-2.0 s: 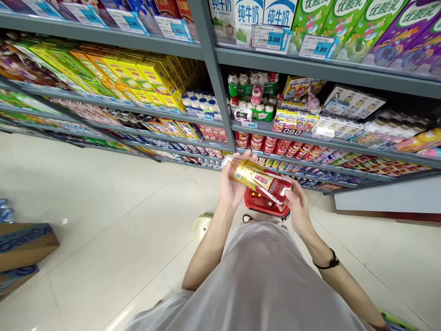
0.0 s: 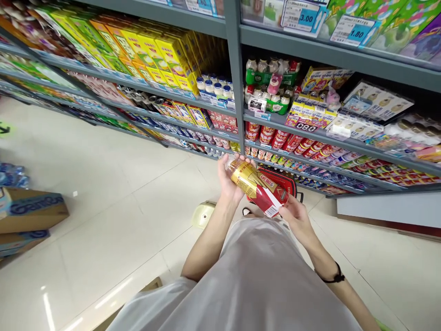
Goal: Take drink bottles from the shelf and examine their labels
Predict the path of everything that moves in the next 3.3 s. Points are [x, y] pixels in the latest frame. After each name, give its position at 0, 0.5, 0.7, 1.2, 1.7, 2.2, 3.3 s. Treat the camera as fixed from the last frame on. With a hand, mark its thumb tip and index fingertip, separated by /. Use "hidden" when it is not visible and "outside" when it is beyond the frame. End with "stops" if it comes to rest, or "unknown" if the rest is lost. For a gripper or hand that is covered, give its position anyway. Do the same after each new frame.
gold and red labeled drink bottle: [256, 187] [257, 189] [257, 190] [273, 198] [336, 227] [408, 274] outside
left hand: [227, 152]/[236, 157] [229, 155]/[237, 159] [234, 156]/[241, 161] [251, 164]/[257, 166] [330, 196]/[325, 191] [418, 244]/[400, 233] outside
right hand: [278, 206]/[272, 195] [268, 221]/[286, 191] [273, 223]/[281, 206] [281, 230]/[303, 203] [368, 245]/[332, 243] [412, 311]/[403, 271] outside

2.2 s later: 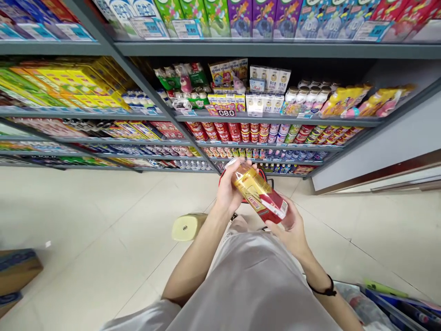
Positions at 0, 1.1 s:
gold and red labeled drink bottle: [258, 192] [292, 217]
left hand: [241, 161]/[244, 161] [283, 182]/[275, 182]
right hand: [266, 221]/[274, 196] [315, 220]/[285, 244]

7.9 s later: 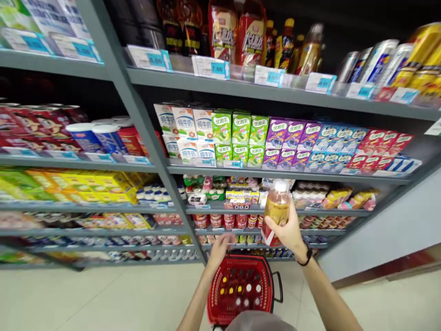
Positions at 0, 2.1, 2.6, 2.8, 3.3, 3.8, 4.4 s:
gold and red labeled drink bottle: [276, 212] [210, 266] [209, 264] [204, 266] [200, 269] [195, 270] [196, 272]
right hand: [266, 215]/[279, 194] [209, 308]/[232, 279] [207, 307]/[226, 267] [217, 302]/[200, 298] [220, 299]/[205, 297] [214, 306]/[201, 300] [206, 318]/[209, 293]

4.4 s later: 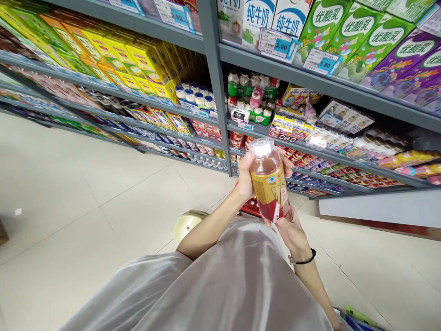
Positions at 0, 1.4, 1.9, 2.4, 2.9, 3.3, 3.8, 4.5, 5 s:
gold and red labeled drink bottle: [269, 183] [286, 192] [283, 195] [290, 179] [316, 193] [355, 220] [372, 235] [397, 256] [411, 262]
left hand: [246, 146]/[277, 156] [275, 156]/[290, 157] [277, 156]/[281, 161] [275, 145]/[277, 150] [300, 164]/[300, 166] [364, 192]/[360, 191] [383, 213]/[369, 209] [421, 238]/[402, 227] outside/[421, 236]

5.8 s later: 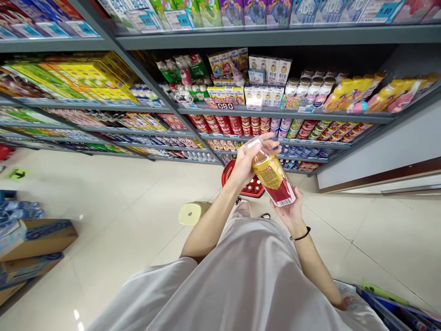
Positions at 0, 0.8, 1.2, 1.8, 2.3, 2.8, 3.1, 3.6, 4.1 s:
gold and red labeled drink bottle: [272, 175] [278, 164] [281, 173] [268, 168] [258, 166] [259, 173] [267, 171] [255, 173] [252, 169]
left hand: [261, 144]/[272, 137] [286, 169]/[281, 145] [287, 186]/[283, 146] [257, 158]/[278, 151] [238, 145]/[265, 139] [232, 140]/[252, 137] [244, 145]/[259, 146] [230, 139]/[248, 147] [222, 138]/[234, 143]
right hand: [292, 185]/[275, 186] [277, 197]/[303, 177] [278, 201]/[315, 190] [270, 203]/[292, 194] [264, 199]/[278, 185] [289, 187]/[272, 198] [295, 175]/[269, 207] [283, 180]/[252, 206] [263, 196]/[286, 167]

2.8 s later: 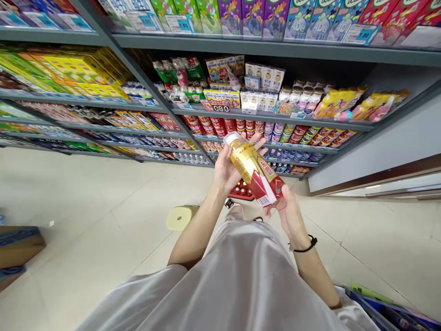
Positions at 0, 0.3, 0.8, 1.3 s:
left hand: [229, 139]/[248, 137] [240, 145]/[255, 146] [227, 139]/[244, 147] [219, 136]/[231, 142]
right hand: [282, 184]/[266, 195] [288, 174]/[263, 204] [277, 178]/[247, 203] [257, 194]/[280, 167]

